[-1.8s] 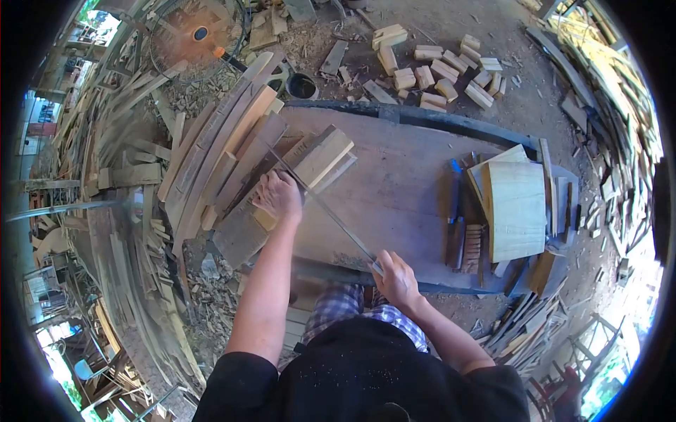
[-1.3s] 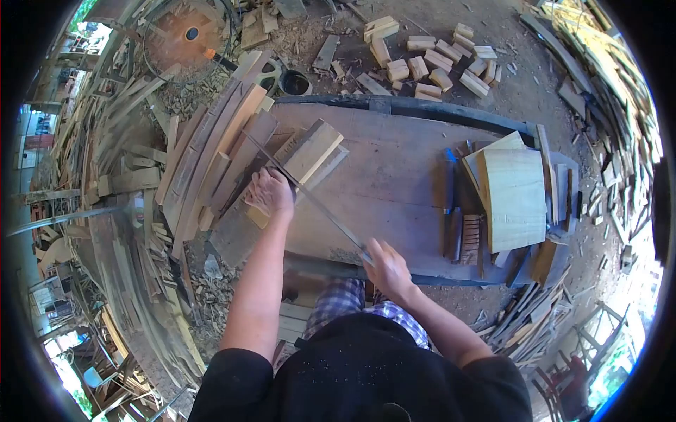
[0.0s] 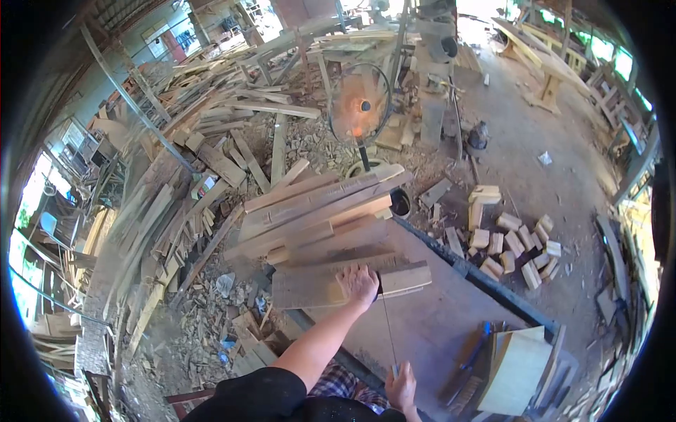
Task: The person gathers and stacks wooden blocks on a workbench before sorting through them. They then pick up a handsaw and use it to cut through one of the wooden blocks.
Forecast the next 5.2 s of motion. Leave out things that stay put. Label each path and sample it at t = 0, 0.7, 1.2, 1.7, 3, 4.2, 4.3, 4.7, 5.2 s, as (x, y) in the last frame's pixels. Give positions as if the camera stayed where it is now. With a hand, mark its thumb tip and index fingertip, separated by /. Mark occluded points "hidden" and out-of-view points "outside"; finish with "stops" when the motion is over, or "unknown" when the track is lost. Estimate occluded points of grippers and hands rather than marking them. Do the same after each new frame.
handsaw with dark handle: (389, 332) (380, 296) (382, 304) (383, 305) (383, 298) (384, 298) (382, 293) (385, 294) (392, 311)
right hand: (389, 366)/(397, 361) (379, 326)/(387, 323) (383, 344)/(390, 341) (384, 347)/(392, 343) (389, 345)/(398, 340) (391, 340)/(400, 338) (389, 336)/(398, 333) (390, 339)/(401, 335) (395, 345)/(405, 341)

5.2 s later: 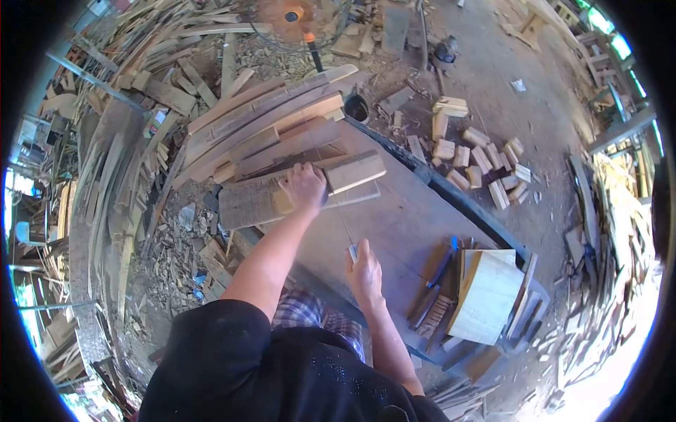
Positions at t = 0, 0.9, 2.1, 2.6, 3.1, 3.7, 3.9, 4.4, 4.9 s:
handsaw with dark handle: (342, 218) (330, 191) (430, 225) (436, 231) (428, 236) stops
left hand: (315, 169)/(309, 171) (314, 168)/(306, 164) (345, 198)/(327, 169) (346, 195)/(329, 167) (345, 196)/(329, 170) (343, 195)/(327, 167) stops
right hand: (351, 260)/(361, 254) (347, 232)/(354, 223) (405, 268)/(418, 271) (402, 269)/(420, 270) (412, 295)/(416, 293) outside outside outside outside

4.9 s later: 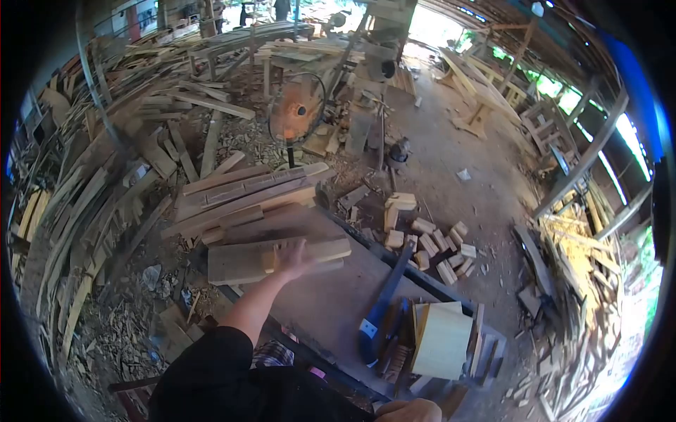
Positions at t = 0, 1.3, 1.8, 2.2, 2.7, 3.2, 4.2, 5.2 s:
left hand: (316, 261)/(303, 240) (274, 288)/(265, 268) unknown

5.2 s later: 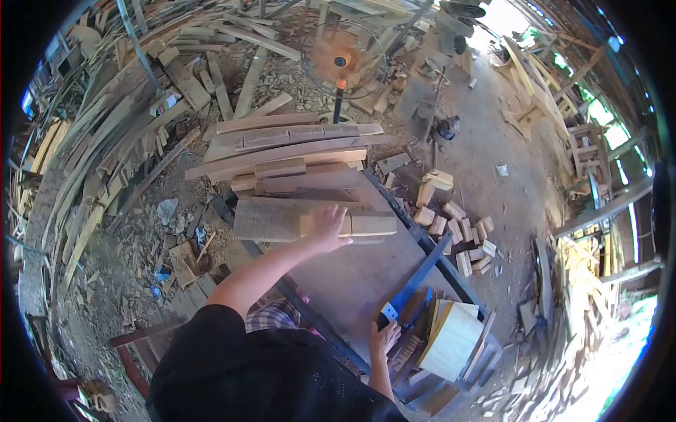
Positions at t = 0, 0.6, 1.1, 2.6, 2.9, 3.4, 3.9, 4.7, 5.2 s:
long pale wooden block with a saw cut: (349, 225) (346, 210) (345, 218) (345, 225) stops
left hand: (348, 241)/(343, 208) (346, 223)/(347, 200) (346, 230)/(347, 204) unknown
right hand: (373, 325)/(394, 320) (376, 319)/(396, 321) (374, 319)/(396, 319) outside outside outside outside (381, 331)/(396, 327) (377, 323)/(395, 322)

